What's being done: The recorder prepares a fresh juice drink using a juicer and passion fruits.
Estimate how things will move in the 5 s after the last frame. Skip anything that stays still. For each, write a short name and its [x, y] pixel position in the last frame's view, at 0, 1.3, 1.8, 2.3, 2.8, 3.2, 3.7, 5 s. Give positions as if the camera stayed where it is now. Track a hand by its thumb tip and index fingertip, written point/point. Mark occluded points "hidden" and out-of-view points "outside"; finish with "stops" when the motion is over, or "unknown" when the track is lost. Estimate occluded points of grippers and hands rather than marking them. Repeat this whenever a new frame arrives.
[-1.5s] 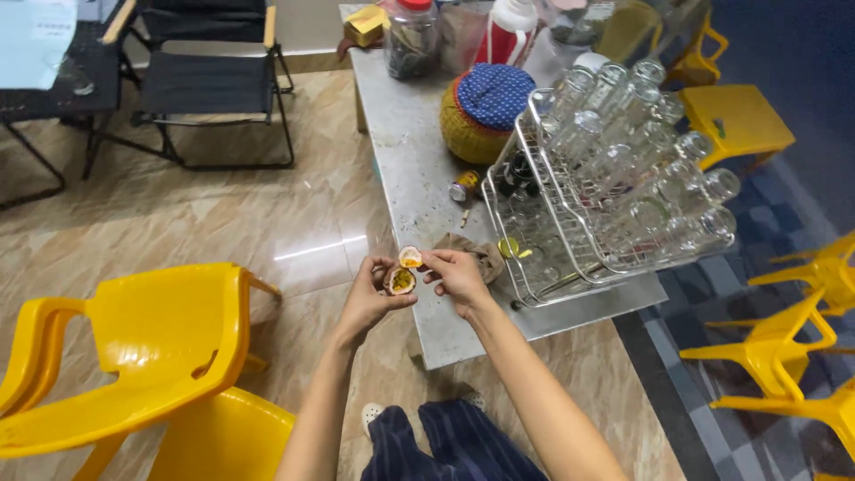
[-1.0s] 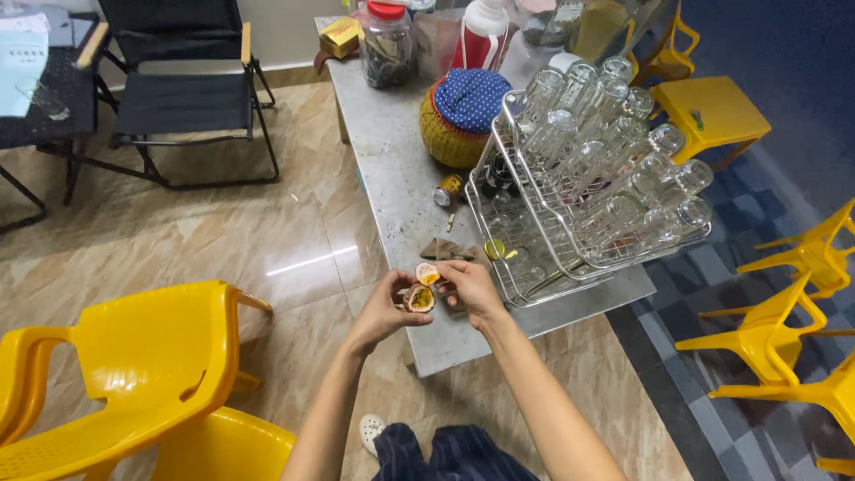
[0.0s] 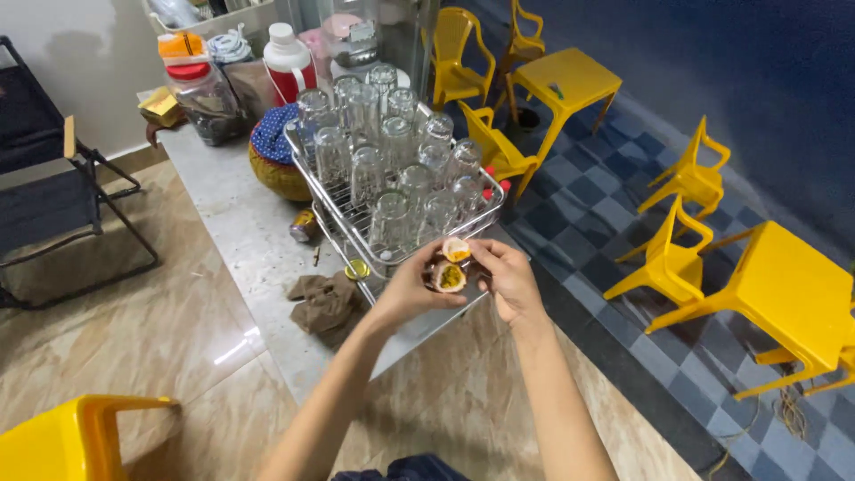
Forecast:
cut passion fruit with flap: [449, 274] [474, 255] [533, 273] [611, 393] outside outside outside hidden
left hand: [463, 300]/[452, 242] [482, 284]/[486, 222] [523, 294]/[567, 252] [578, 398]/[659, 405] outside outside outside unknown
right hand: [473, 243]/[464, 244] [514, 226]/[496, 233] [581, 268]/[569, 269] [657, 423]/[658, 425] outside outside unknown

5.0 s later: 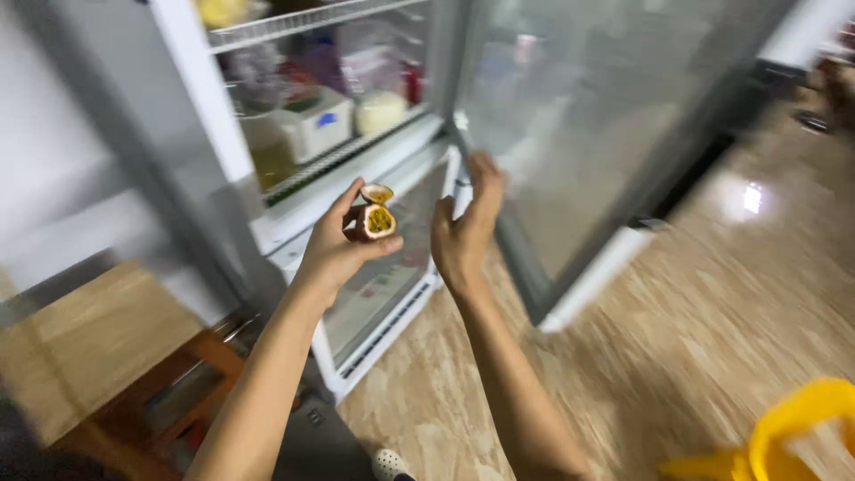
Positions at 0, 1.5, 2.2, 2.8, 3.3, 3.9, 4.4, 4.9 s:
cut passion fruit with flap: [373, 219] [289, 278] [180, 453] outside outside hidden hidden hidden
glass upper fridge door: [601, 140] [700, 261] [700, 261] hidden hidden hidden hidden hidden
clear plastic measuring jug: [267, 154] [406, 264] [374, 467] outside outside hidden hidden hidden
long metal spoon: hidden [368, 222] [312, 474] hidden hidden hidden hidden hidden
left hand: [398, 246]/[361, 181] [322, 308]/[309, 253] [235, 470]/[180, 405] outside unknown
right hand: [456, 202]/[474, 157] [463, 222]/[454, 233] [421, 370]/[429, 375] outside unknown

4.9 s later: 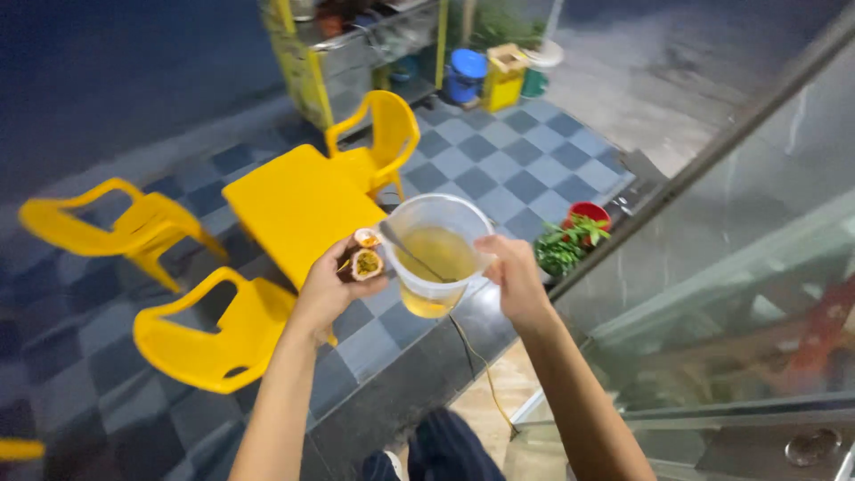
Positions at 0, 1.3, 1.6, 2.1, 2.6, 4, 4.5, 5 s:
cut passion fruit with flap: [365, 261] [534, 48] [510, 13] outside outside outside outside outside
clear plastic measuring jug: [433, 255] [564, 68] [536, 27] outside [423, 7] stops
long metal spoon: [407, 250] [549, 55] [522, 15] outside [416, 1] outside outside outside
left hand: [389, 283]/[375, 238] [542, 52]/[542, 39] [519, 12]/[514, 8] outside outside outside outside outside
right hand: [487, 240]/[486, 256] [594, 48]/[590, 57] [558, 5]/[554, 12] outside [433, 3]/[433, 9] outside outside outside

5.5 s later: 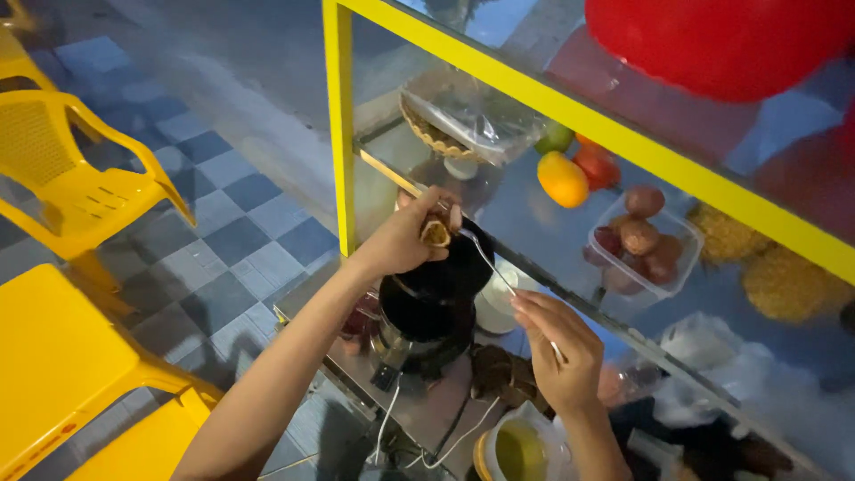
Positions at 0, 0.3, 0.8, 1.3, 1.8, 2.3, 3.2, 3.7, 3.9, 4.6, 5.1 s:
cut passion fruit with flap: [436, 231] [444, 228] [437, 227] [437, 226] [434, 220] [433, 228] [423, 219] [440, 226] [444, 221] [451, 225] [453, 228]
long metal spoon: [505, 281] [498, 299] [484, 291] [485, 293] [496, 301] [507, 279] [478, 280] [472, 274] [476, 268] [502, 277] [476, 274]
left hand: [443, 255]/[456, 203] [440, 247]/[465, 210] [432, 247]/[462, 213] [436, 250]/[460, 210] [441, 247]/[454, 201] [440, 256]/[453, 204] [431, 250]/[443, 191] [438, 251]/[461, 195] [438, 243]/[465, 191] [442, 249]/[475, 200] [449, 223]/[476, 207]
right hand: [519, 312]/[516, 295] [510, 326]/[507, 309] [498, 325]/[492, 303] [496, 327]/[494, 307] [500, 329]/[496, 311] [543, 302]/[532, 296] [500, 311]/[499, 301] [481, 303]/[482, 286] [492, 296]/[493, 280] [521, 310]/[512, 292] [493, 300]/[482, 281]

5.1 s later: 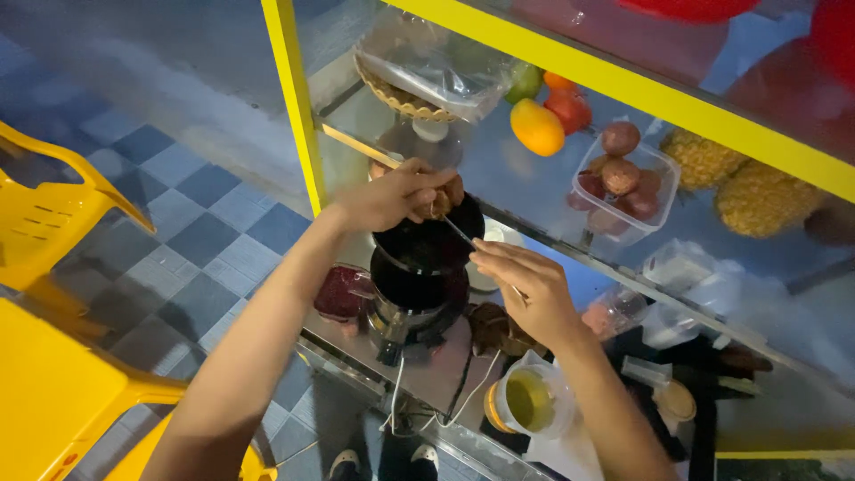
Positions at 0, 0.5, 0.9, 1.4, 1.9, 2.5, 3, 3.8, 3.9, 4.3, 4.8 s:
long metal spoon: [473, 243] [476, 232] [500, 228] [491, 235] [483, 245] [476, 248] [475, 252] [465, 246] [466, 245] [473, 236] [498, 223]
left hand: [433, 194]/[458, 173] [436, 199]/[451, 187] [434, 201]/[448, 176] [435, 200]/[451, 180] [424, 202]/[448, 177] [425, 206]/[443, 186] [416, 209]/[445, 189] [419, 211]/[444, 184] [417, 211]/[445, 184] [408, 211]/[451, 184] [413, 201]/[435, 170]
right hand: [494, 266]/[481, 250] [504, 260]/[488, 244] [524, 231]/[510, 231] [511, 255]/[501, 239] [508, 274]/[497, 259] [499, 272]/[491, 259] [502, 283]/[490, 269] [497, 278]/[480, 265] [498, 276]/[480, 262] [492, 245]/[488, 236] [513, 221]/[506, 230]

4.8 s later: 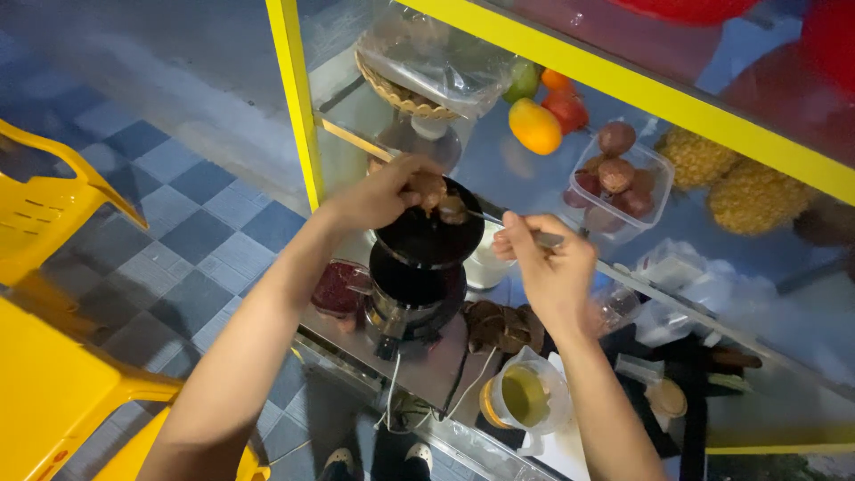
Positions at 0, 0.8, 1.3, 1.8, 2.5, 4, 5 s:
cut passion fruit with flap: [429, 190] [411, 166] [428, 158] [495, 202] [553, 408] [553, 408] hidden
long metal spoon: [500, 222] [456, 184] [496, 150] [656, 264] [649, 443] [536, 237] [429, 202]
small cut passion fruit piece: [597, 416] [597, 416] [597, 416] [597, 416] [576, 420] hidden [413, 207]
left hand: [414, 199]/[437, 169] [389, 164]/[410, 137] [413, 155]/[419, 133] [490, 187]/[510, 186] [589, 415]/[575, 400] [420, 207]/[431, 201] [409, 214]/[417, 211]
right hand: [515, 219]/[508, 228] [451, 186]/[450, 183] [482, 136]/[488, 144] [745, 258]/[691, 262] [685, 462]/[651, 467] [591, 231]/[582, 233] [439, 207]/[438, 212]

